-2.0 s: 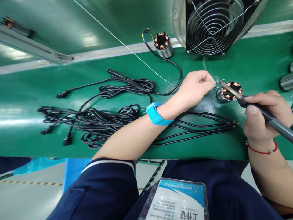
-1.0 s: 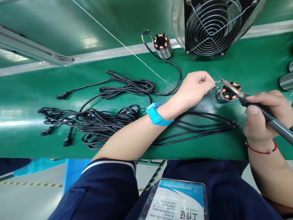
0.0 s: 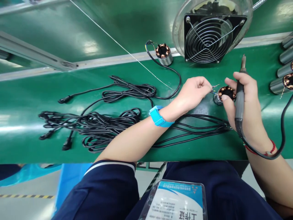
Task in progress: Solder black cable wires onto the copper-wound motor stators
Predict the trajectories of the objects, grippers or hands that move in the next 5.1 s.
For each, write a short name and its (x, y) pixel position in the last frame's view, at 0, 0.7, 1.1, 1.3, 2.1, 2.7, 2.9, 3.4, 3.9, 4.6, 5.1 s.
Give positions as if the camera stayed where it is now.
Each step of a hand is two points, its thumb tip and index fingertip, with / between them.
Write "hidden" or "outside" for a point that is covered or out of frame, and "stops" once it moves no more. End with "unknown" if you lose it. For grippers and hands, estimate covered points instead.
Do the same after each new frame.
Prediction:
soldering iron: (240, 95) (238, 94) (240, 95) (257, 110) (250, 126) (250, 126) (252, 124) (246, 102) (234, 102) (244, 104) (256, 119)
thin silver solder wire: (140, 62) (138, 57) (146, 52) (148, 49) (148, 62) (148, 62) (148, 62) (145, 61) (144, 59) (155, 51) (153, 56)
left hand: (208, 90)/(209, 92) (211, 88)/(210, 90) (208, 93)/(211, 96) (207, 96)/(208, 99) (207, 98)/(208, 98) (207, 97)/(208, 98) (208, 96)/(208, 98) (207, 95)/(209, 97) (209, 93)/(211, 97) (213, 96)/(213, 101) (210, 98)/(211, 102)
right hand: (222, 99)/(232, 74) (220, 93)/(231, 72) (221, 94)/(235, 73) (239, 104)/(252, 83) (237, 124)/(240, 118) (238, 123)/(241, 118) (237, 121)/(243, 111) (228, 99)/(234, 78) (219, 100)/(226, 82) (223, 104)/(233, 84) (238, 113)/(250, 95)

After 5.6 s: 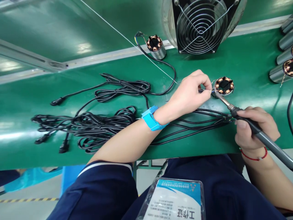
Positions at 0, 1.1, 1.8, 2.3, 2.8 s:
soldering iron: (250, 124) (243, 92) (231, 89) (233, 89) (252, 89)
copper-wound motor stator: (223, 87) (222, 87) (220, 94) (221, 96) (187, 80)
coiled black power cable: (111, 94) (106, 95) (104, 94) (112, 92) (102, 93)
thin silver solder wire: (140, 50) (134, 47) (113, 55) (118, 50) (81, 14)
left hand: (206, 92)/(208, 94) (207, 91)/(208, 94) (206, 88)/(205, 88) (211, 87)/(208, 95) (173, 59)/(174, 66)
right hand: (235, 120)/(237, 113) (222, 97)/(229, 71) (216, 96)/(221, 72) (216, 94)/(220, 76) (236, 87)/(243, 68)

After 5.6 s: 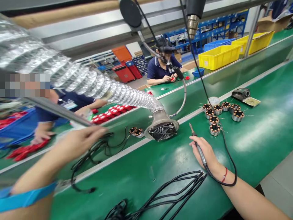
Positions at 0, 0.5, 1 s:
right hand: (197, 145)/(191, 138) (194, 152)/(193, 142) (192, 149)/(189, 142)

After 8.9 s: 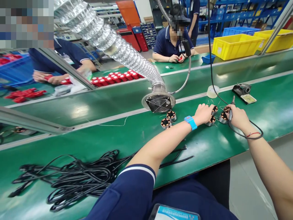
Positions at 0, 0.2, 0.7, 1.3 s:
soldering iron: (231, 112) (243, 117) (254, 122) (268, 138)
copper-wound motor stator: (171, 116) (177, 116) (194, 116) (202, 118)
left hand: (212, 115)/(213, 109) (199, 110)/(198, 107) (195, 120)/(198, 108) (203, 116)/(205, 108)
right hand: (226, 113)/(225, 107) (236, 114)/(236, 108) (241, 121)/(245, 108) (252, 134)/(258, 119)

